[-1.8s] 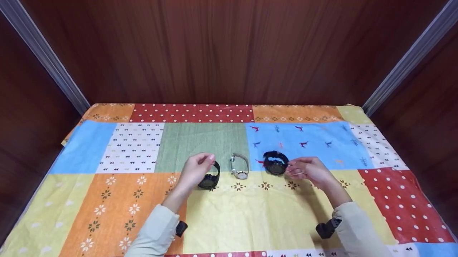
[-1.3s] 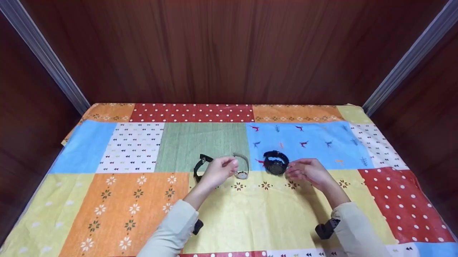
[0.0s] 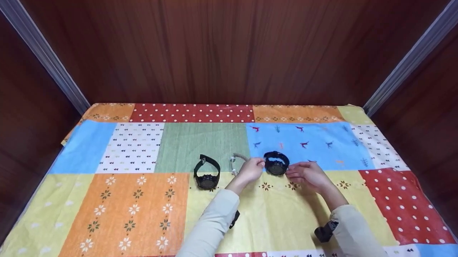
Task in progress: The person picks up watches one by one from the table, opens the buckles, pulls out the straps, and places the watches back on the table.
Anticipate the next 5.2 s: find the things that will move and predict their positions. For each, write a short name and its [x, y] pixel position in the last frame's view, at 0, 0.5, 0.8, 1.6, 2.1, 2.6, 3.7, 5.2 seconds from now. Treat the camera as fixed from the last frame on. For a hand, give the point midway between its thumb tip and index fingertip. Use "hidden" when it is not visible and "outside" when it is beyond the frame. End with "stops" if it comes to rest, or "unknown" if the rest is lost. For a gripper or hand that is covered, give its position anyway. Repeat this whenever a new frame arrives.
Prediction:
black sports watch: [276, 166] [277, 166] [276, 166] [276, 167] [275, 171] [278, 171] [253, 164] [250, 166]
left hand: [269, 159] [271, 156] [270, 157] [272, 158] [269, 161] [270, 161] [243, 152] [243, 157]
right hand: [292, 166] [294, 165] [292, 166] [294, 166] [292, 167] [295, 165] [274, 153] [266, 159]

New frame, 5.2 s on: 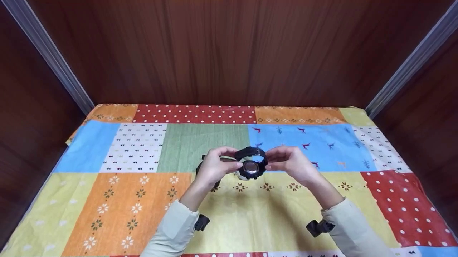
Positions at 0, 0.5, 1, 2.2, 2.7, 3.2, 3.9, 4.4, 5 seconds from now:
black sports watch: [251, 166] [251, 170] [251, 170] [251, 175] [252, 176] [252, 176] [253, 174] stops
left hand: [244, 157] [246, 162] [255, 159] [259, 162] [258, 162] [255, 161] [252, 160] [249, 158] [249, 158]

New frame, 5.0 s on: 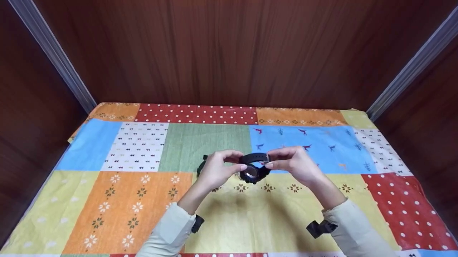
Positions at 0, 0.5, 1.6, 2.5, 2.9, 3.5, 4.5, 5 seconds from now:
right hand: [267, 159] [266, 162] [256, 161] [256, 164] [256, 164] [255, 165] [256, 166] [260, 162]

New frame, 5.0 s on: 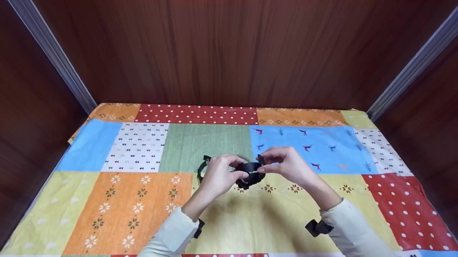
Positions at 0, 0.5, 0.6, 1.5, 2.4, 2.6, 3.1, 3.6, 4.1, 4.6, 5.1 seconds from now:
left hand: [251, 166] [248, 166] [248, 165] [247, 166] [245, 167] [246, 166] [253, 162] [257, 162] [260, 162] [260, 165] [259, 167]
right hand: [261, 162] [265, 161] [267, 161] [270, 162] [270, 164] [269, 163] stops

